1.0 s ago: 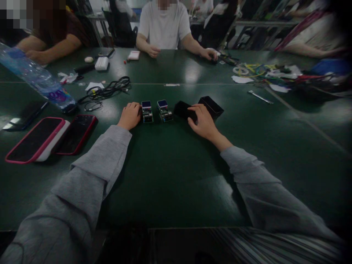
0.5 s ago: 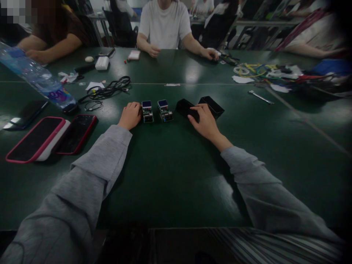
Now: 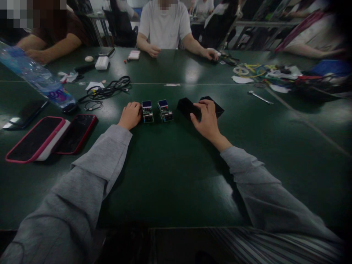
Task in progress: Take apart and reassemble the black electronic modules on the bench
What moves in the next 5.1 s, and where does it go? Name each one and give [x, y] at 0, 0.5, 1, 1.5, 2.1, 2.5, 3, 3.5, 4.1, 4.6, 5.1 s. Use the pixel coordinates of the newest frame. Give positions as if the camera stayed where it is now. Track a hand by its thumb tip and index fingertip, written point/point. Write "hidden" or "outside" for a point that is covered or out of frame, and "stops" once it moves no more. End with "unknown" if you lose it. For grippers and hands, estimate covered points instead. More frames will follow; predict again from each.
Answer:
right hand: [191, 115]/[193, 105] [171, 131]/[169, 114] [164, 124]/[162, 111] [168, 116]/[166, 111] [176, 112]/[169, 109] [178, 113]/[172, 109] [147, 124]/[143, 115] [151, 118]/[152, 117] [150, 121]/[147, 114] [155, 116]/[152, 111] [165, 115]/[162, 105]

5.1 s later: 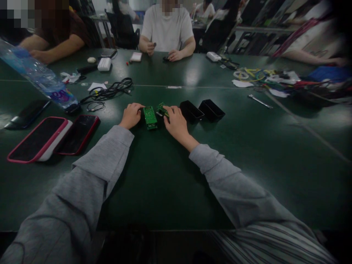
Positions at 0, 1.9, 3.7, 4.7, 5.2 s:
black module casing: [212, 111] [316, 144] hidden [318, 148] [318, 148]
right hand: [167, 117]/[164, 107] [288, 147]/[329, 130] [264, 124]/[274, 104] unknown

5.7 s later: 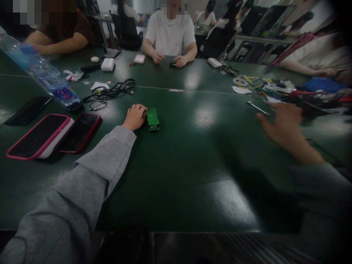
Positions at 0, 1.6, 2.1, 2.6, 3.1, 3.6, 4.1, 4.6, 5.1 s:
green circuit board with display: [326, 153] hidden hidden hidden hidden [177, 133] [207, 113] [169, 113] [170, 116]
black module casing: hidden hidden hidden hidden hidden [181, 139] [205, 115] [175, 118] [176, 121]
black module casing: [314, 155] [314, 155] [314, 155] [214, 133] [154, 119] [154, 119] [156, 120] [157, 121] [155, 123]
left hand: [145, 114]/[147, 110] [146, 113]/[148, 110] [146, 113]/[148, 110] [146, 113]/[148, 110] [142, 115]/[148, 110] [141, 106]/[145, 103] [155, 112]/[149, 105] [159, 112]/[160, 105] [160, 111]/[161, 108]

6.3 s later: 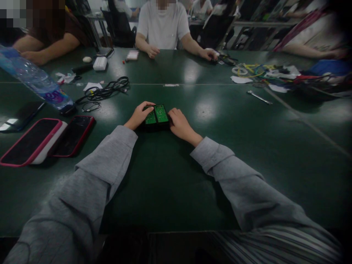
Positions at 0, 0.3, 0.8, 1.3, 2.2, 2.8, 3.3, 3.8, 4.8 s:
right hand: [172, 122]/[166, 119] [172, 123]/[166, 119] [172, 122]/[166, 119] [172, 122]/[166, 118] [172, 123]/[161, 108] stops

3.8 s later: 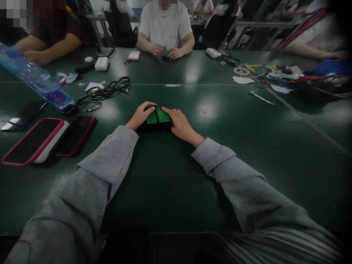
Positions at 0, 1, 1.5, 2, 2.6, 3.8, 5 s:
green circuit board with display: [152, 116] [152, 115] [152, 117] [152, 118] [152, 126] stops
black module casing: [152, 121] [152, 120] [152, 122] [152, 123] [153, 132] stops

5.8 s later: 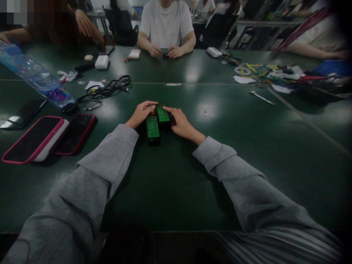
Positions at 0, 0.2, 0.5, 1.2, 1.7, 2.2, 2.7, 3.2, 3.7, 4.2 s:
black module casing: [164, 118] [164, 119] [164, 119] [163, 117] [162, 115] [163, 114] [167, 111] [186, 101] [181, 103] [181, 104]
right hand: [172, 124]/[163, 108] [173, 125]/[162, 108] [172, 125]/[162, 109] [170, 114]/[165, 106] [165, 119]/[163, 107] [168, 117]/[167, 106] [173, 118]/[168, 107] [188, 112]/[183, 100] [180, 113]/[182, 99] [181, 112]/[184, 98]

